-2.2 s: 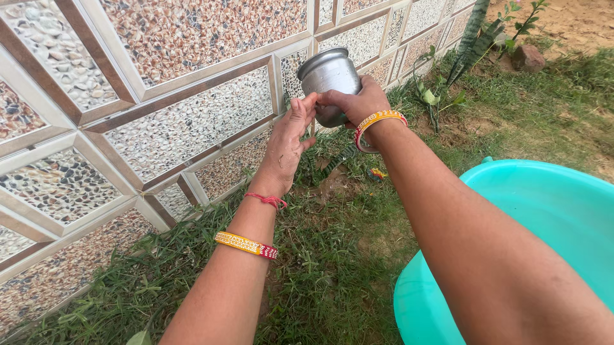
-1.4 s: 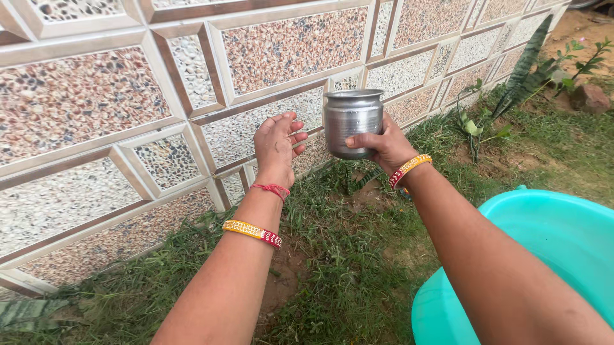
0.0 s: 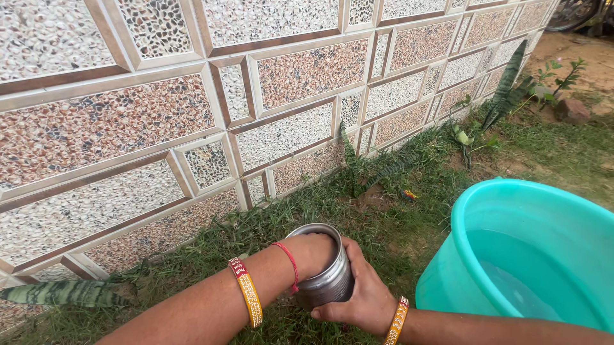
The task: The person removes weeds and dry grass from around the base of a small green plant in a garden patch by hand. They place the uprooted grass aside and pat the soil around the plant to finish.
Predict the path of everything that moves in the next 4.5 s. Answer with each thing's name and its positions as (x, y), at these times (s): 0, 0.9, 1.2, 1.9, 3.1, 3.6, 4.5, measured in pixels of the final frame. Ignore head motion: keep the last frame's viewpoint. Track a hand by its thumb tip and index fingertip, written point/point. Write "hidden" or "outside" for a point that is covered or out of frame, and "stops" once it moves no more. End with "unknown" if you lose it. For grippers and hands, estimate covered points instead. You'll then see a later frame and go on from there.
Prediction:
small steel pot: (321, 268) (323, 262) (316, 272) (306, 236) (281, 297) (224, 233) (240, 317)
left hand: (339, 283)/(340, 288) (314, 290)/(320, 246) (301, 303)/(297, 281) (315, 261)/(295, 250) (263, 327)/(291, 250) (198, 274)/(189, 254) outside/(203, 336)
right hand: (316, 314)/(329, 238) (314, 302)/(330, 237) (310, 318)/(326, 246) (322, 271)/(328, 246) (301, 320)/(302, 294) (229, 279)/(236, 249) outside/(247, 317)

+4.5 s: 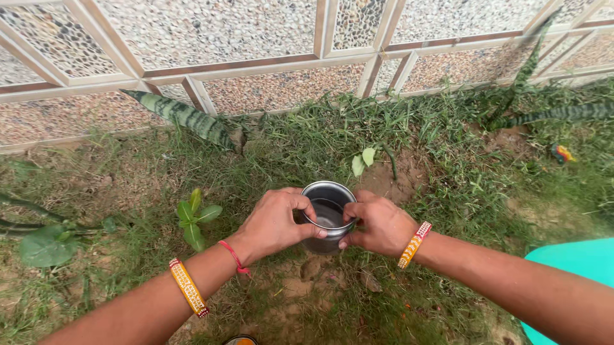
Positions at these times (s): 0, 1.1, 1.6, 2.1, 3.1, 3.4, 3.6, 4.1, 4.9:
small steel pot: (327, 215) (374, 246) (389, 241) stops
left hand: (320, 238)/(308, 222) (335, 251)/(347, 235) (186, 223)/(183, 216) (175, 238)/(169, 217) (156, 224)/(166, 208) (160, 188)/(179, 182) (235, 118)/(253, 113) (260, 64)/(269, 32) unknown
right hand: (345, 249)/(349, 222) (395, 250)/(374, 230) (288, 235)/(281, 229) (235, 235)/(229, 217) (237, 202)/(233, 197) (248, 179)/(243, 176) (269, 158)/(264, 155) (308, 46)/(304, 47) unknown

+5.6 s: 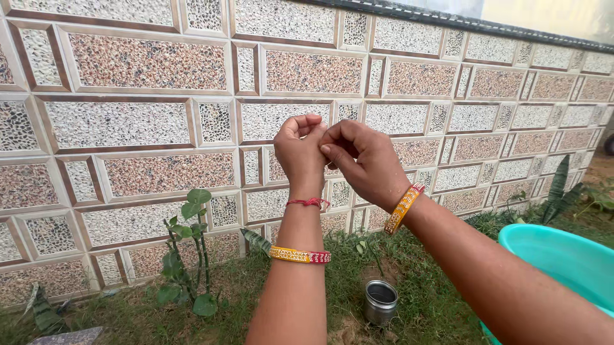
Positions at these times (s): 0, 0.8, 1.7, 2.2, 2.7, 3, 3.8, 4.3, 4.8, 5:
left hand: (323, 123)/(317, 119) (179, 106)/(295, 85) (224, 180)/(252, 179) (237, 245)/(255, 252) (251, 248)/(261, 249) (252, 248)/(261, 250) (256, 280)/(255, 282) (276, 291)/(274, 285) (258, 297)/(259, 300) (268, 303)/(265, 308)
right hand: (327, 147)/(328, 148) (282, 168)/(282, 157) (284, 207)/(288, 206) (327, 229)/(328, 231) (309, 256)/(310, 259) (308, 257)/(310, 258) (299, 277)/(297, 272) (284, 292)/(282, 290) (305, 271)/(302, 273) (297, 278)/(295, 276)

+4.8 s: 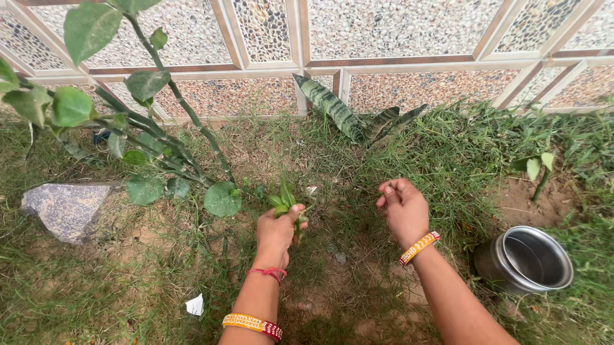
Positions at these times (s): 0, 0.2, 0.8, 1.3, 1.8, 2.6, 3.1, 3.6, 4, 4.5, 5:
left hand: (298, 208)/(300, 208) (312, 219)/(307, 222) (302, 211)/(299, 216) (312, 223)/(310, 224) (309, 219)/(303, 225) (295, 191)/(300, 189) (301, 191)/(308, 190) (311, 188)/(329, 190) (365, 219)/(354, 209) (304, 194)/(318, 205) (297, 202)/(290, 189)
right hand: (387, 190)/(382, 192) (370, 199)/(366, 193) (330, 188)/(329, 184) (328, 203)/(324, 209) (411, 179)/(404, 181) (329, 213)/(331, 209) (344, 197)/(341, 206) (409, 192)/(410, 192) (438, 159)/(435, 169) (309, 191)/(311, 170) (325, 184)/(331, 172)

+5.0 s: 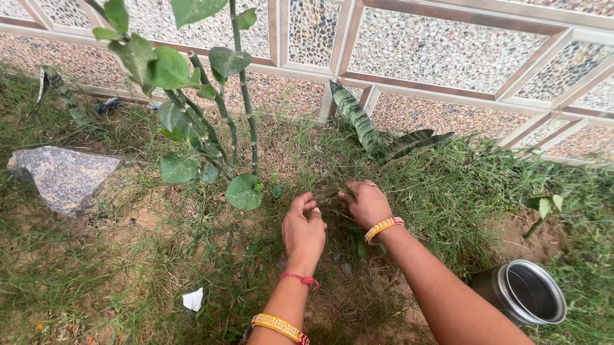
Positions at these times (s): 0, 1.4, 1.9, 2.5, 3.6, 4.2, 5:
left hand: (315, 209)/(308, 194) (343, 231)/(347, 216) (327, 221)/(320, 187) (335, 222)/(329, 191) (319, 218)/(324, 194) (338, 222)/(347, 193) (373, 240)/(382, 244)
right hand: (342, 194)/(347, 184) (425, 214)/(422, 209) (344, 240)/(358, 223) (347, 240)/(363, 238) (356, 230)/(359, 235) (425, 193)/(423, 212) (397, 201)/(393, 209)

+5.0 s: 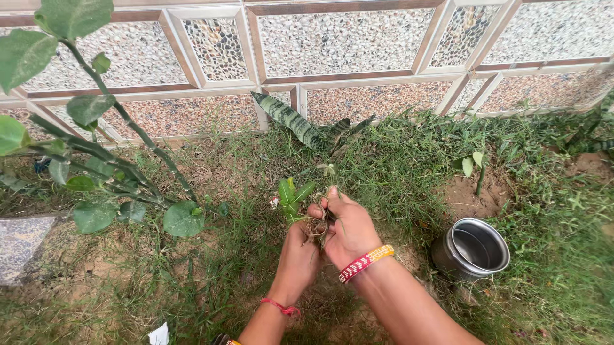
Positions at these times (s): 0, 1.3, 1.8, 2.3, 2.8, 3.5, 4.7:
bunch of grass and weeds: (316, 225) (258, 231) (228, 268) (218, 279) (285, 180) hidden (219, 294)
left hand: (319, 233)/(329, 234) (276, 220)/(249, 229) (228, 257)/(230, 257) (232, 268)/(223, 269) (321, 171)/(295, 178) unknown
right hand: (331, 191)/(328, 199) (283, 258)/(283, 255) (294, 248)/(296, 238) (307, 237)/(308, 236) (371, 176)/(365, 173) unknown

